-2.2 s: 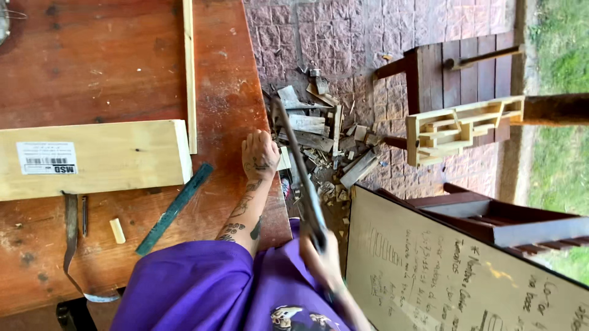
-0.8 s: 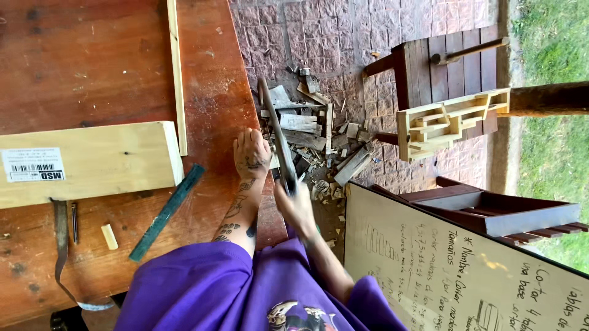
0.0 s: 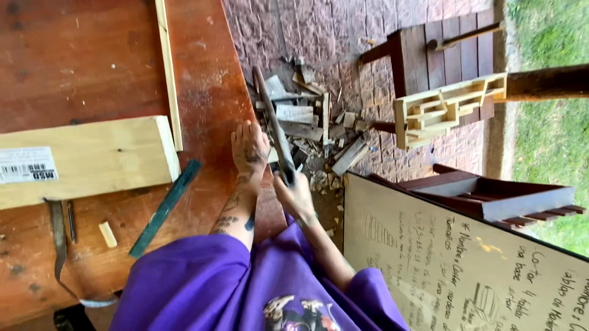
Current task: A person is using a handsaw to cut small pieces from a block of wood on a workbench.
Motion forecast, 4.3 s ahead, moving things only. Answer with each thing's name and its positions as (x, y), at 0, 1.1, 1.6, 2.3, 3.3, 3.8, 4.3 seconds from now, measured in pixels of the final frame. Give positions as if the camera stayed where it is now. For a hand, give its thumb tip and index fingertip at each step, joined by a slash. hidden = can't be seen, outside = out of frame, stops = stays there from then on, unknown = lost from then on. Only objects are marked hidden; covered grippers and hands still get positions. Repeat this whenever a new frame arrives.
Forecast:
metal-framed hacksaw: (276, 129) (277, 121) (284, 125) (304, 173) (299, 203) (311, 207) (314, 209)
small pale wood block: (271, 154) (274, 150) (275, 149) (273, 145) (261, 160) (257, 150) (243, 140)
left hand: (258, 132)/(257, 134) (259, 132)/(260, 135) (260, 130)/(260, 133) (258, 125)/(256, 128) (258, 177)/(247, 153) (248, 149)/(248, 141) (237, 142)/(231, 140)
right hand: (277, 178)/(282, 186) (274, 173)/(276, 183) (282, 177)/(282, 183) (306, 253)/(311, 263) (301, 267)/(307, 282) (307, 266)/(311, 278) (319, 277)/(324, 292)

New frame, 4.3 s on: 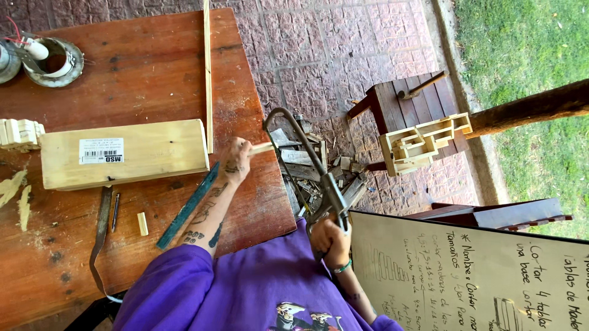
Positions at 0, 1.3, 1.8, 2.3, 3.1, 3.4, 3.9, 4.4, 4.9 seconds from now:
metal-framed hacksaw: (318, 165) (345, 180) (340, 180) (351, 181) (336, 178) (325, 171) (308, 174) (301, 172) (304, 176)
small pale wood block: (260, 149) (255, 189) (255, 189) (267, 178) (276, 169) stops
right hand: (326, 221)/(332, 238) (341, 227)/(343, 239) (342, 229)/(345, 243) (351, 228)/(359, 243) (339, 228)/(341, 246) (330, 219)/(335, 240) (313, 220)/(321, 239) (305, 220)/(310, 232) (314, 230)/(317, 240)

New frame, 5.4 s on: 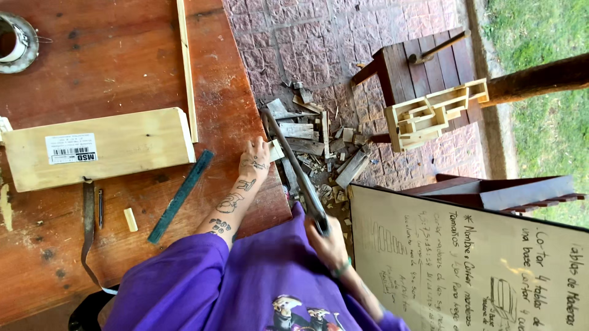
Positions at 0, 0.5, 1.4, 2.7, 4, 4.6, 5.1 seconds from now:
metal-framed hacksaw: (295, 168) (296, 164) (284, 149) (283, 133) (280, 130) (292, 159) (301, 170)
left hand: (266, 164)/(261, 147) (266, 156)/(261, 145) (265, 157)/(262, 151) (265, 151)/(263, 152) (267, 155)/(263, 154) (265, 160)/(262, 154) (266, 168)/(264, 154)
right hand: (305, 227)/(309, 237) (304, 220)/(308, 231) (287, 191)/(293, 202) (283, 173)/(286, 183) (281, 166)/(283, 182) (296, 211)/(299, 223) (303, 228)/(307, 241)

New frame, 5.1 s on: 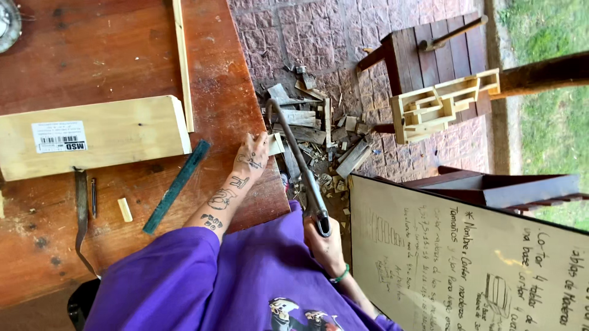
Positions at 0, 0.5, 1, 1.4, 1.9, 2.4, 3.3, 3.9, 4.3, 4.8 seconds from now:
metal-framed hacksaw: (302, 165) (297, 153) (287, 135) (287, 140) (279, 126) (278, 118) (282, 132) (299, 162) (303, 167) (290, 149)
right hand: (302, 224)/(305, 238) (298, 210)/(299, 224) (288, 184)/(290, 194) (290, 192)/(292, 198) (282, 170)/(285, 179) (280, 160)/(283, 168) (284, 183)/(287, 191) (304, 225)/(307, 234) (308, 231)/(310, 240) (289, 205)/(293, 211)

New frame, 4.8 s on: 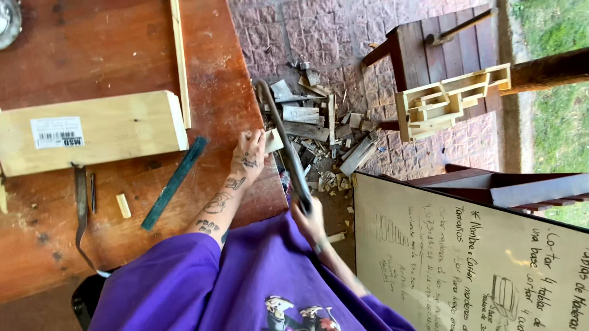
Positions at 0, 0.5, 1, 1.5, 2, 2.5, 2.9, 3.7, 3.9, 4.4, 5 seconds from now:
metal-framed hacksaw: (287, 145) (282, 115) (291, 152) (289, 148) (288, 144) (284, 121) (286, 151) (285, 131) (280, 127) (288, 150) (291, 169)
left hand: (268, 153)/(262, 132) (271, 157)/(266, 132) (269, 160)/(265, 136) (266, 126)/(260, 128) (264, 119)/(265, 119) (264, 120)/(265, 122) (258, 111)/(257, 115) (266, 122)/(265, 123) (261, 120)/(260, 122) stops
right hand: (285, 203)/(289, 209) (280, 160)/(283, 172) (291, 209)/(293, 221) (287, 205)/(290, 217) (286, 207)/(289, 217) (283, 182)/(286, 194) (296, 212)/(306, 223) (285, 192)/(288, 197) (284, 187)/(288, 193) (293, 212)/(298, 221) (293, 231)/(298, 239)

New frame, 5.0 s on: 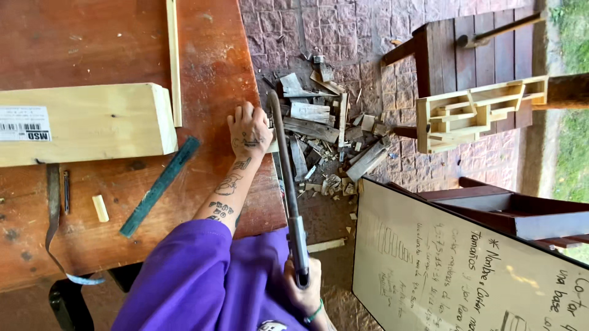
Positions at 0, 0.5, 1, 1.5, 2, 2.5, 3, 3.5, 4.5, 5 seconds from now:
metal-framed hacksaw: (288, 184) (284, 160) (280, 136) (271, 125) (270, 123) (277, 127) (278, 131) (276, 136) (298, 167) (333, 160)
small pale wood block: (272, 142) (271, 139) (271, 137) (269, 135) (266, 137) (270, 137) (268, 142) (258, 145) (251, 155) (233, 125)
left hand: (256, 118)/(258, 121) (256, 115)/(256, 122) (258, 115)/(258, 122) (267, 121)/(257, 118) (255, 115)/(255, 116) (258, 114)/(256, 122) (253, 111)/(252, 117) (255, 151)/(240, 132) (241, 159)/(241, 156) (225, 137)/(226, 127)
right hand: (286, 259)/(290, 269) (283, 242)/(287, 242) (281, 208)/(283, 215) (270, 192)/(276, 202) (270, 189)/(275, 195) (272, 192)/(275, 206) (274, 202)/(275, 213) (268, 209)/(269, 222) (280, 233)/(281, 251) (316, 221)/(317, 236)

